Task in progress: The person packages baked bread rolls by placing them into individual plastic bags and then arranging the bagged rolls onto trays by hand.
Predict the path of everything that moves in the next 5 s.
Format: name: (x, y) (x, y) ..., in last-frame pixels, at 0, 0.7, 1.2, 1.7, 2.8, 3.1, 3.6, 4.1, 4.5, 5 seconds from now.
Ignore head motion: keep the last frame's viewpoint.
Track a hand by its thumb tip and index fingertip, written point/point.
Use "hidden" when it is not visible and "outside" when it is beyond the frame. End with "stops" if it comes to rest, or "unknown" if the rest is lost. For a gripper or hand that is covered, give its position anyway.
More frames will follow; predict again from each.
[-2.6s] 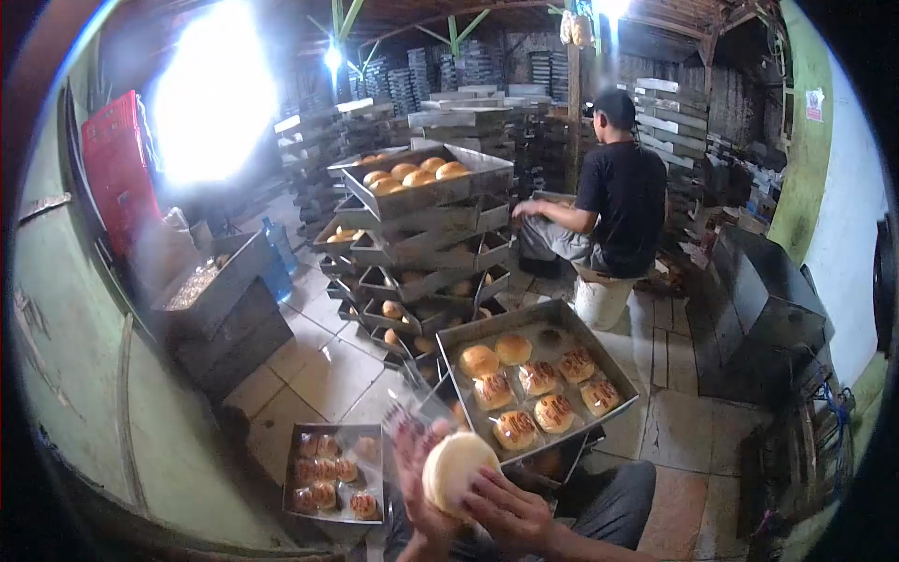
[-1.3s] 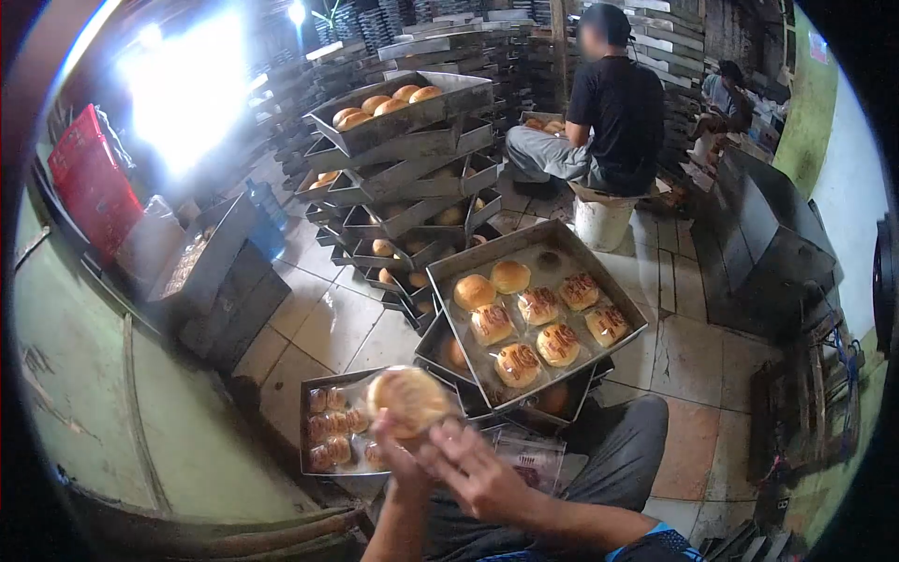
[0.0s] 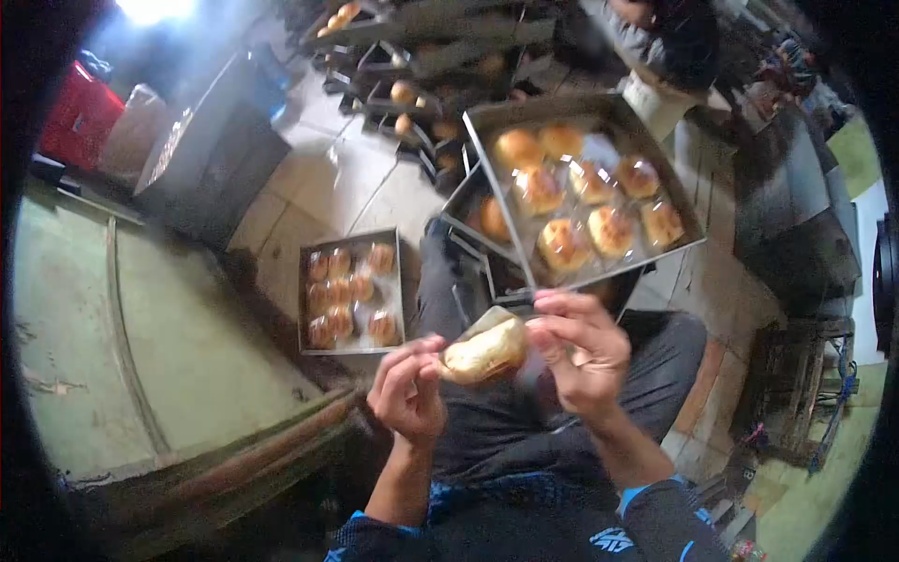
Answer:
bread roll: (485, 351) (453, 318) (444, 362) (600, 152) (616, 126) stops
clear printed plastic bag: (485, 347) (453, 318) (444, 362) (600, 152) (616, 126) stops
clear printed plastic bag: hidden hidden hidden hidden (574, 354) (560, 365) (581, 361) (576, 373) (559, 335) (476, 277)
left hand: (435, 362)/(433, 353) (399, 320)/(406, 325) (399, 362)/(408, 370) (478, 329)/(474, 323) (559, 353)/(551, 321) (560, 341)/(552, 338) (547, 369)/(545, 353) (539, 379)/(536, 332) (508, 290)/(514, 289) (422, 262)/(431, 265)
right hand: (533, 332)/(538, 319) (486, 274)/(493, 298) (477, 366)/(476, 345) (615, 146)/(619, 153) (603, 338)/(603, 332) (592, 343)/(592, 339) (612, 363)/(614, 354) (653, 362)/(654, 360) (615, 331)/(617, 323) (573, 124)/(585, 126)

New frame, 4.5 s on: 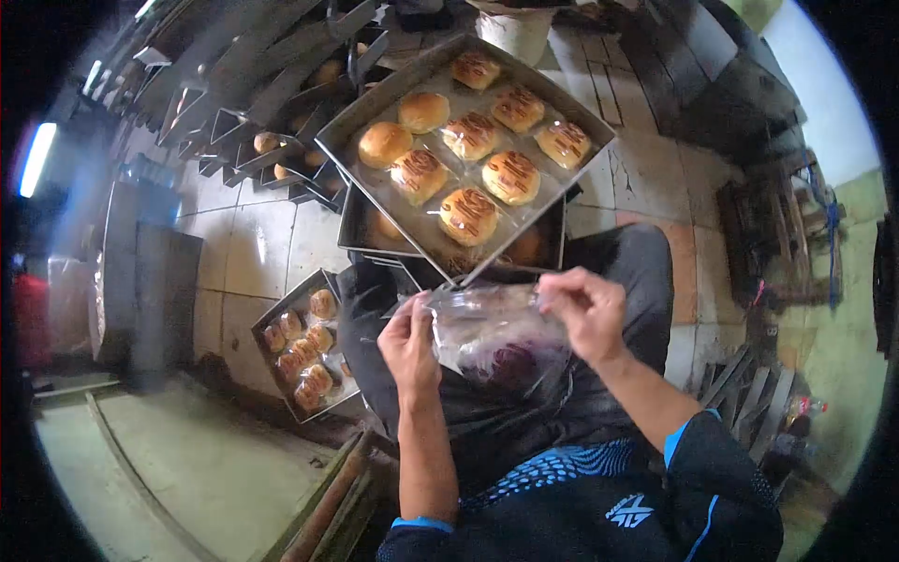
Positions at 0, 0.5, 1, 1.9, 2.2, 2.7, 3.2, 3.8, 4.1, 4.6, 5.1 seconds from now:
bread roll: (423, 111) (423, 111) (464, 88) (424, 314) (360, 330) (403, 328) (434, 344) (437, 375) (394, 365) (391, 338) (398, 388)
clear printed plastic bag: (489, 323) (430, 313) (414, 283) (406, 294) (362, 317) (406, 314) (442, 334) (455, 359) (408, 358) (401, 334) (404, 386)
left hand: (420, 300)/(426, 294) (331, 311)/(342, 308) (335, 306)/(341, 300) (436, 348)/(406, 306) (319, 362)/(343, 307) (364, 350)/(377, 307) (385, 377)/(423, 335) (388, 397)/(369, 385) (350, 404)/(343, 407) (331, 372)/(341, 375) (349, 416)/(360, 419)
right hand: (545, 293)/(543, 284) (429, 90)/(443, 84) (485, 62)/(469, 68) (479, 400)/(436, 361) (509, 444)/(475, 432) (457, 432)/(453, 420) (467, 384)/(465, 362) (437, 349)/(432, 340) (421, 344)/(417, 338) (382, 289)/(398, 306) (414, 395)/(397, 372)

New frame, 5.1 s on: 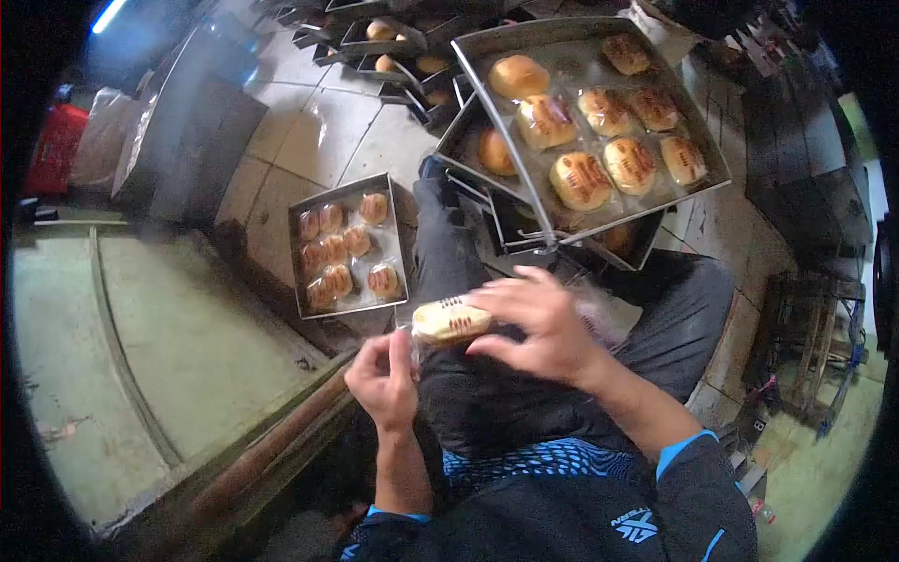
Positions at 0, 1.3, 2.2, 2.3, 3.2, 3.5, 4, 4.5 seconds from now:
bread roll: (451, 320) (579, 57) stops
bread roll: (518, 77) (518, 77) (518, 77) (518, 77) (560, 140) (578, 246) (526, 338) (460, 271)
clear printed plastic bag: (451, 320) (579, 57) stops
clear printed plastic bag: hidden (592, 331) (565, 265) (513, 235) (470, 202) (517, 216) (488, 310) (460, 279)
left hand: (397, 332)/(405, 340) (563, 322)/(543, 318) (493, 238)/(497, 234) (438, 234)/(444, 233) (414, 216)/(420, 214) (437, 233)/(444, 208) (395, 401)/(458, 225) (396, 283)/(446, 225)
right hand: (485, 335)/(481, 303) (636, 306)/(635, 296) (632, 263)/(636, 256) (593, 221)/(592, 212) (598, 141)/(576, 123) (595, 288)/(595, 237) (563, 399)/(531, 380) (513, 392)/(493, 379)

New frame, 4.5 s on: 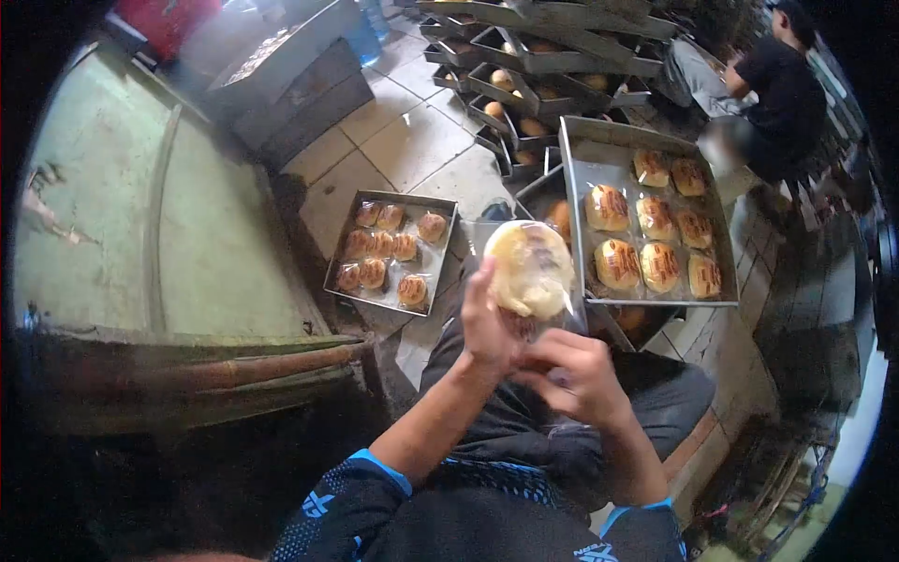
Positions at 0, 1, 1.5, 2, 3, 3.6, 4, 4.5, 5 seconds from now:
bread roll: (688, 177) (688, 177) (688, 177) (688, 177) (694, 177) (508, 108) (379, 156) (399, 187) (416, 185)
bread roll: (650, 167) (650, 167) (650, 167) (650, 167) (657, 168) (460, 127) (354, 173) (377, 204) (394, 202)
bread roll: (530, 268) (502, 294) (494, 259) (476, 310) (635, 158) (411, 150) (329, 190) (354, 221) (373, 219)
square metal baking tray: (648, 218) (648, 218) (648, 218) (648, 218) (646, 225) (458, 193) (368, 206) (386, 246) (388, 242)
clear printed plastic bag: (688, 177) (688, 177) (688, 177) (688, 177) (689, 177) (504, 109) (379, 156) (399, 186) hidden
clear printed plastic bag: (650, 167) (650, 167) (650, 167) (650, 167) (652, 168) (457, 127) (354, 174) (377, 203) hidden
clear printed plastic bag: (527, 274) (500, 302) (494, 260) (476, 314) (634, 158) (412, 149) (329, 190) (354, 222) hidden
left hand: (485, 257)/(527, 239) (450, 304)/(454, 295) (445, 251)/(442, 266) (427, 321)/(421, 337) (589, 270)/(579, 260) (358, 307)/(365, 311) (346, 266)/(348, 264) (355, 312)/(357, 311) (458, 263)/(455, 250)
right hand: (528, 376)/(520, 356) (543, 312)/(549, 303) (538, 226)/(539, 250) (542, 314)/(547, 324) (686, 343)/(688, 341) (695, 357)/(695, 356) (685, 350)/(685, 350) (690, 352)/(690, 349) (600, 380)/(607, 373)

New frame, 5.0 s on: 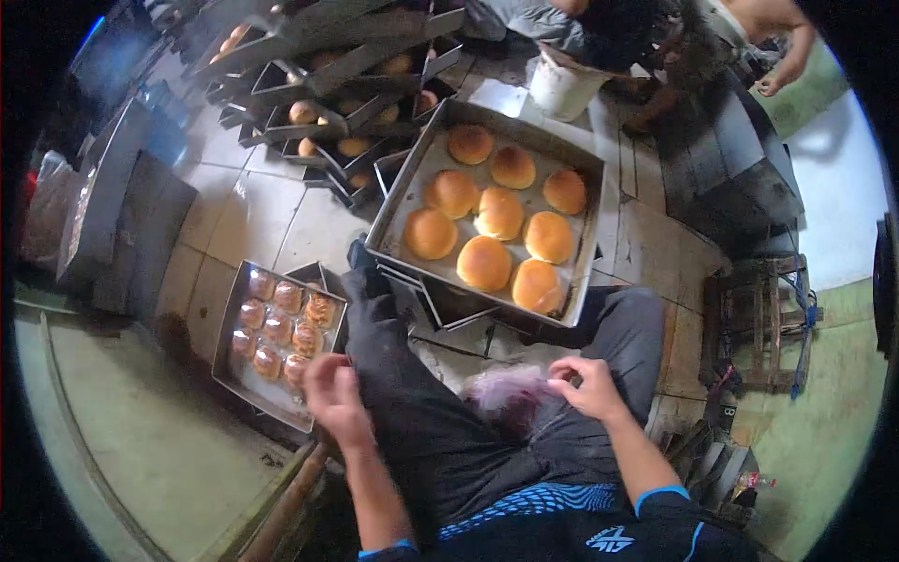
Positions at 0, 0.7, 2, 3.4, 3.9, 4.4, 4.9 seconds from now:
bread roll: (549, 236) (549, 236) (546, 248) (496, 413) (479, 407) (407, 336) (412, 347)
clear printed plastic bag: (513, 389) (492, 346) (439, 337) (395, 342) (411, 372) (397, 334) (402, 350)
left hand: (346, 369)/(335, 356) (449, 330)/(452, 330) (405, 341)/(411, 338) (473, 494)/(492, 383) (414, 457)/(482, 398) (402, 378)/(434, 314) (392, 373)/(441, 325)
right hand: (552, 385)/(554, 372) (587, 346)/(587, 342) (553, 237)/(554, 233) (559, 466)/(549, 472) (587, 489)/(593, 486) (528, 459)/(505, 439) (588, 517)/(586, 514)

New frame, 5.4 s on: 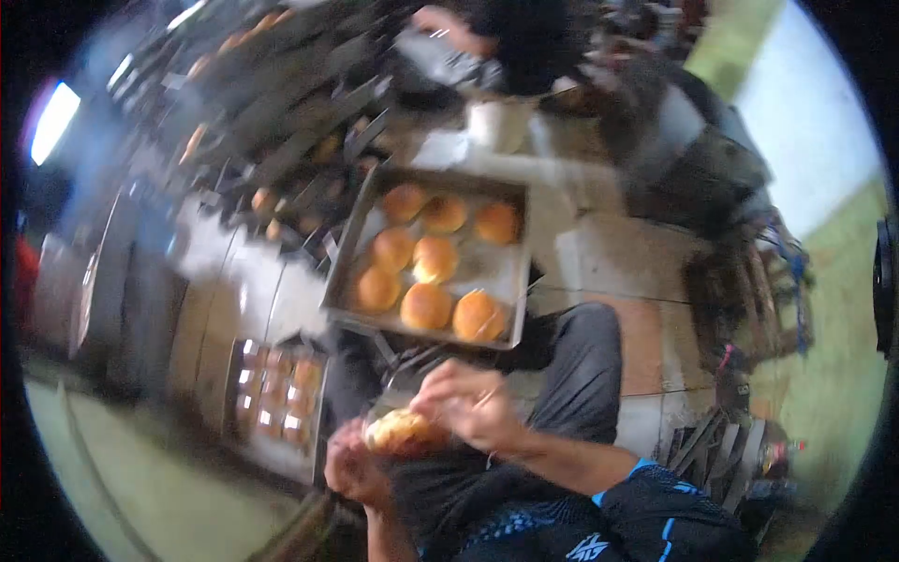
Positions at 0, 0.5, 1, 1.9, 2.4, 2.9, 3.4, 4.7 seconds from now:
bread roll: (405, 433) (373, 409) (402, 452) (491, 262) stops
clear printed plastic bag: (405, 433) (377, 413) (402, 452) (491, 262) stops
clear printed plastic bag: hidden hidden hidden (480, 410) (485, 413) (482, 411) (477, 405) (460, 398)
left hand: (349, 442)/(356, 435) (335, 429)/(329, 426) (363, 479)/(367, 481) (457, 417)/(459, 405) (475, 415)/(470, 410) (471, 413)/(466, 410) (462, 411)/(440, 417) (422, 384)/(425, 373)
right hand: (419, 412)/(415, 407) (369, 393)/(373, 389) (425, 430)/(440, 444) (497, 360)/(494, 362) (492, 421)/(493, 400) (496, 409)/(495, 401) (501, 375)/(499, 371) (509, 397)/(500, 390)

